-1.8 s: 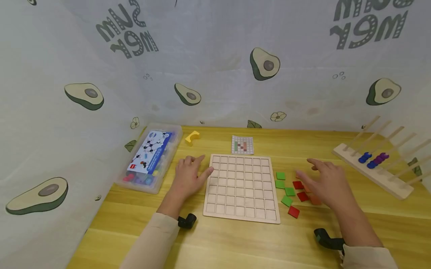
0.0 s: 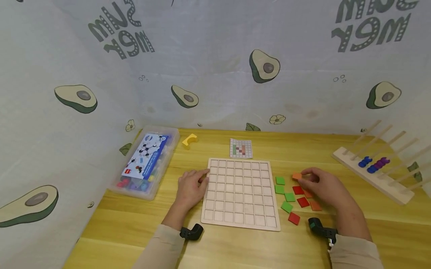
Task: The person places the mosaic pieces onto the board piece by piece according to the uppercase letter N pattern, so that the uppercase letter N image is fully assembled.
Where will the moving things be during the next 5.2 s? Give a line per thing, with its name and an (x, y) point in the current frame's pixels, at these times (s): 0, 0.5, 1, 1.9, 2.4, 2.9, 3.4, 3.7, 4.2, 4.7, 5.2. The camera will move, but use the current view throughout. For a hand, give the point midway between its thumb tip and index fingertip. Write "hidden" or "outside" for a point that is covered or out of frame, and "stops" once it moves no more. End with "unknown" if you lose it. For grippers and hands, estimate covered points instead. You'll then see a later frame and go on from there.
orange square tile: (296, 176) (282, 173) (262, 176) (248, 180) stops
right hand: (309, 179) (293, 177) (273, 180) (259, 184) (258, 184) (263, 182) (280, 179) (295, 180) (316, 183) (323, 192) (322, 193)

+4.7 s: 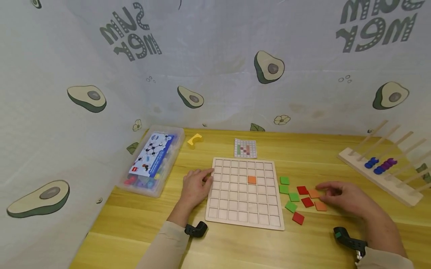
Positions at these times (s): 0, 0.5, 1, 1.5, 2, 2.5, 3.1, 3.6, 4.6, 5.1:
orange square tile: (314, 194) (314, 193) (312, 194) (313, 194) (302, 188) (282, 188) (262, 190) (254, 187) stops
right hand: (328, 192) (327, 194) (326, 195) (326, 195) (314, 191) (293, 193) (273, 194) (264, 190) (264, 192) (270, 193)

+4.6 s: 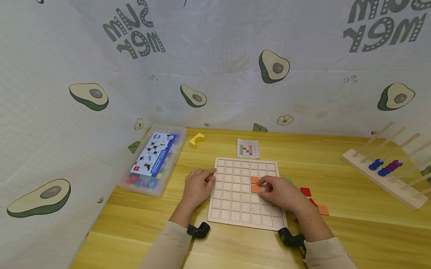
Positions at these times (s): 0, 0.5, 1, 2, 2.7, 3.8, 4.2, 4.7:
orange square tile: (323, 210) (323, 210) (323, 210) (323, 210) (323, 211) (290, 198) (275, 196) (262, 195)
right hand: (267, 193) (274, 194) (296, 202) (336, 211) (335, 211) (301, 202) (286, 201) (273, 199)

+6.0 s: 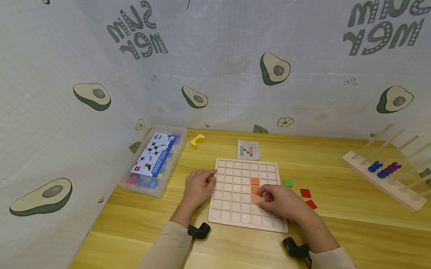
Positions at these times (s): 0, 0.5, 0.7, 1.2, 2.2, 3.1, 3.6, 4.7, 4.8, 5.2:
red square tile: (305, 193) (305, 193) (305, 193) (305, 193) (305, 193) (306, 193) (306, 193) (292, 193) (288, 195) (273, 204)
right hand: (266, 203) (266, 203) (266, 203) (280, 197) (316, 194) (322, 195) (319, 195) (303, 199) (299, 201) (284, 208)

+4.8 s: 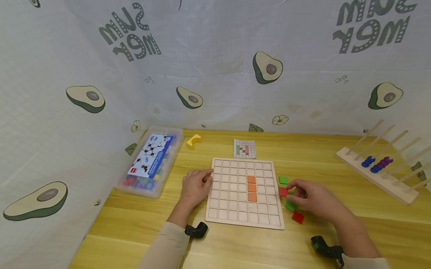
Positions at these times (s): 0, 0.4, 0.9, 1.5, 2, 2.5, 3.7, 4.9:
red square tile: (284, 192) (269, 201) (257, 206) (253, 206) stops
right hand: (295, 197) (280, 205) (268, 210) (265, 210) (266, 210) (286, 207) (316, 205) (315, 204)

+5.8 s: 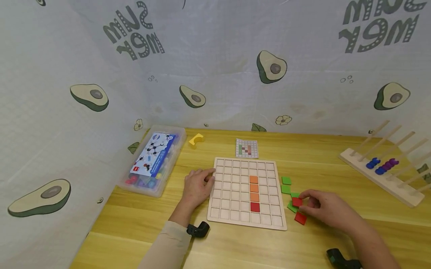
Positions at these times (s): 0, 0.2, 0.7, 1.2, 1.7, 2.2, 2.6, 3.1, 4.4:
red square tile: (297, 202) (289, 203) (271, 204) (260, 203) (248, 198) (245, 196) stops
right hand: (308, 206) (299, 208) (281, 209) (270, 207) (258, 202) (255, 199) (256, 199) (260, 198) (307, 216)

